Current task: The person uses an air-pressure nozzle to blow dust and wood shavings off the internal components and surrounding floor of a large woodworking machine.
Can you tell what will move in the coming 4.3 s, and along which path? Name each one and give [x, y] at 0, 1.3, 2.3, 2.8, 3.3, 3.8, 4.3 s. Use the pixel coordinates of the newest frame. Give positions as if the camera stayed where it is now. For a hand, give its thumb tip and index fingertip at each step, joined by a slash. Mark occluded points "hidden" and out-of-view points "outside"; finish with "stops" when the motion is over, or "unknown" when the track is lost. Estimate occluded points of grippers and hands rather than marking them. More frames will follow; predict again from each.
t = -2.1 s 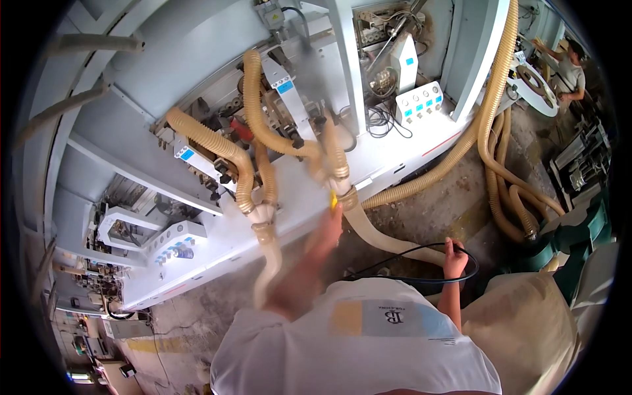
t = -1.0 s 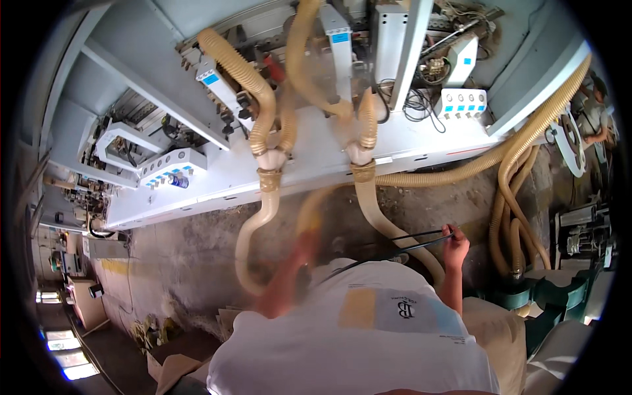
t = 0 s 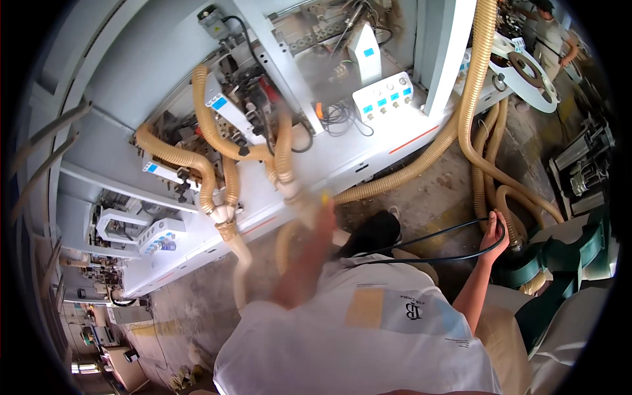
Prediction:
yellow air blow gun: [325, 198] [363, 80] [402, 44] [358, 42] [425, 70] [417, 135] [402, 134]
black air hose: [434, 260] [443, 178] [458, 118] [450, 112] [462, 142] [465, 176] [455, 183]
left hand: [330, 199]/[332, 212] [371, 83]/[376, 93] [411, 45]/[413, 55] [371, 41]/[368, 45] [434, 73]/[438, 84] [422, 137]/[422, 145] [407, 138]/[405, 147]
right hand: [495, 214]/[495, 211] [450, 172]/[449, 174] [477, 181]/[470, 178] [472, 174]/[465, 172] [478, 174]/[471, 171] [481, 176]/[474, 173] [479, 170]/[470, 167]

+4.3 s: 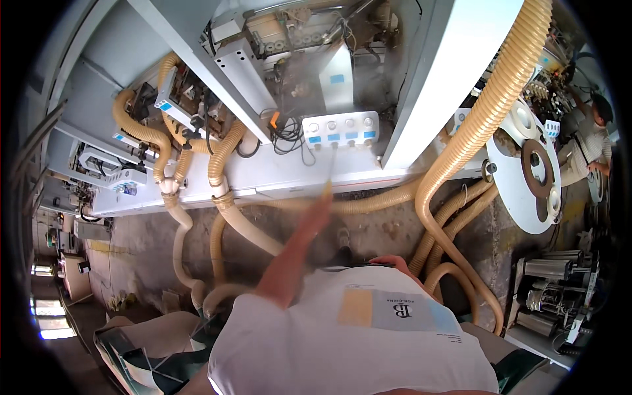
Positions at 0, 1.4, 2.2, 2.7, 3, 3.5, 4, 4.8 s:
yellow air blow gun: [327, 190] [384, 125] hidden hidden hidden [317, 130] [303, 121] [293, 128]
black air hose: [346, 267] [381, 211] [397, 176] [391, 179] [387, 168] [316, 216] [307, 184] [310, 178]
left hand: [327, 197]/[325, 202] [387, 127]/[379, 138] [386, 111]/[385, 117] [378, 115]/[374, 120] [378, 108]/[375, 116] [322, 134]/[320, 138] [302, 122]/[301, 132] [297, 127]/[289, 134]
right hand: [377, 271]/[373, 261] [383, 261]/[381, 257] [372, 219]/[371, 219] [370, 207]/[369, 208] [367, 211]/[366, 211] [363, 214]/[361, 211] [345, 201]/[351, 208] [353, 201]/[360, 208]

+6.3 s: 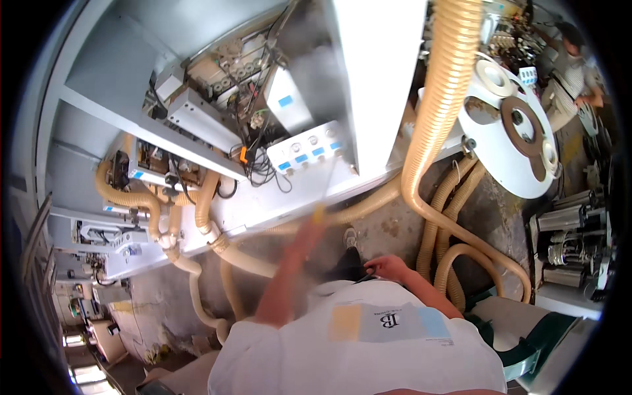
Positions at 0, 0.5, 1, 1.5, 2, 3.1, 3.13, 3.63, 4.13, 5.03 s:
yellow air blow gun: [319, 212] [260, 251] [368, 248] [375, 257] [375, 259] [392, 264] [388, 266] [386, 267] [335, 253] [348, 204]
black air hose: [360, 279] [364, 270] [373, 283] [379, 281] [379, 281] hidden hidden hidden hidden hidden
left hand: [325, 225]/[323, 221] [271, 250]/[273, 253] [377, 249]/[370, 235] [352, 256]/[348, 242] [255, 216]/[249, 205] [267, 212]/[261, 207] [269, 211]/[262, 207] [280, 215]/[279, 227] [346, 257]/[353, 247] [350, 222]/[349, 221]
right hand: [371, 272]/[367, 266] [379, 282]/[376, 273] [368, 268]/[362, 257] [372, 270]/[368, 263] [372, 269]/[375, 266] [384, 280]/[386, 286] [385, 279]/[387, 285] [380, 278]/[378, 276] [344, 277]/[343, 263] unknown

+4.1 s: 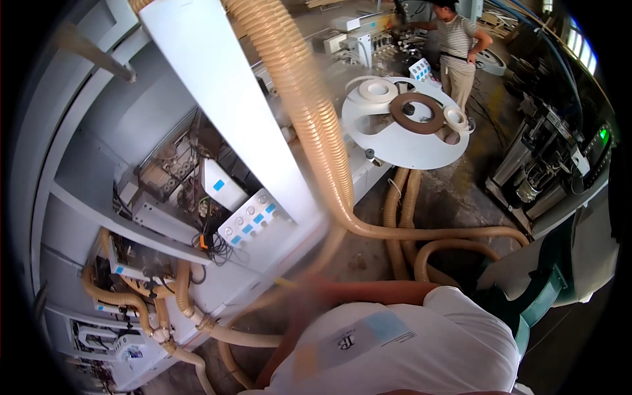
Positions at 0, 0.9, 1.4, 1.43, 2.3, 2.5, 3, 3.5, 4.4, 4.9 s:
yellow air blow gun: [287, 283] [289, 245] [229, 249] [231, 244] [256, 274] [302, 275] [246, 330] [277, 268] [237, 259] [281, 237]
left hand: [298, 283]/[304, 276] [296, 258]/[297, 260] [236, 255]/[241, 251] [237, 252]/[243, 248] [271, 281]/[270, 279] [302, 296]/[302, 290] [253, 332]/[261, 335] [279, 281]/[284, 283] [243, 263]/[251, 263] [288, 252]/[288, 251]

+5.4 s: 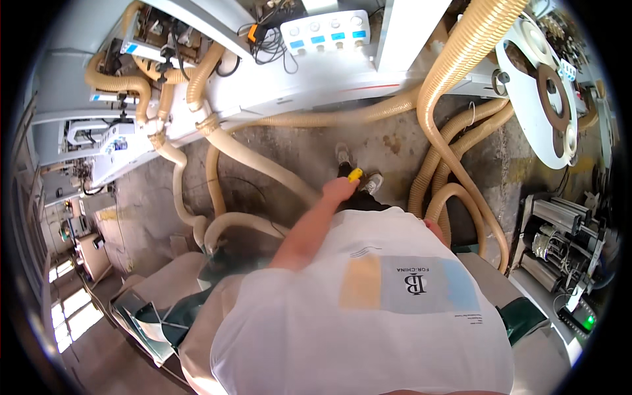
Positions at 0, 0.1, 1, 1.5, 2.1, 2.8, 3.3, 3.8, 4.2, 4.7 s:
yellow air blow gun: [354, 175] [337, 172] [280, 224] [252, 196] [211, 240] [188, 244] [185, 239] [155, 236] [140, 215] [119, 177]
black air hose: [252, 185] [252, 190] [236, 192] [217, 198] [259, 214] [187, 186] [169, 171] [117, 185] [131, 181] [128, 172]
left hand: [357, 181]/[347, 184] [341, 180]/[332, 183] [288, 226]/[285, 235] [257, 198]/[260, 204] [210, 236]/[217, 226] [186, 246]/[184, 234] [184, 237]/[184, 228] [155, 234]/[159, 230] [139, 219]/[144, 218] [118, 182]/[121, 184]
right hand: [417, 226]/[418, 224] [422, 222]/[422, 222] [417, 205]/[416, 205] [402, 187]/[401, 187] [334, 158]/[337, 156] [171, 141]/[169, 138] [137, 111]/[141, 106] [81, 147]/[82, 144] [125, 163]/[131, 157] [134, 160]/[139, 162]

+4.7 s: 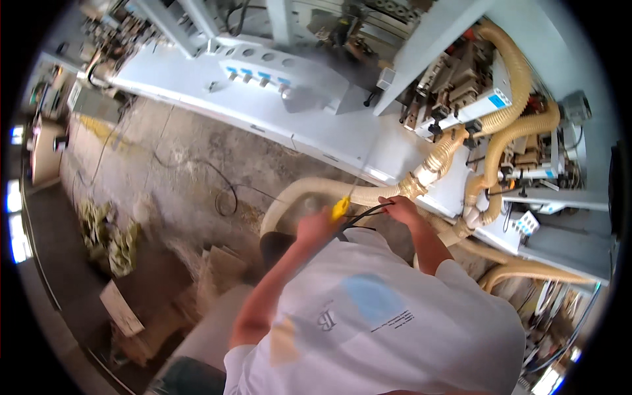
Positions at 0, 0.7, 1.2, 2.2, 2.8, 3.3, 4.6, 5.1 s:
yellow air blow gun: [341, 207] [324, 149] [281, 134] [428, 187] [252, 148] [226, 170] [117, 184] [90, 151]
black air hose: [365, 212] [321, 264] [335, 250] [401, 286] [367, 233] [338, 220] [120, 151] [113, 142]
left hand: [342, 221]/[328, 219] [331, 162]/[333, 166] [283, 137]/[288, 147] [426, 203]/[420, 193] [259, 153]/[267, 161] [224, 182]/[226, 189] [118, 193]/[120, 193] [92, 153]/[93, 155]
right hand: [380, 200]/[386, 210] [377, 271]/[373, 276] [384, 274]/[377, 277] [475, 273]/[461, 277] [447, 215]/[443, 221] [480, 181]/[473, 179] [121, 134]/[124, 128] [128, 153]/[133, 151]

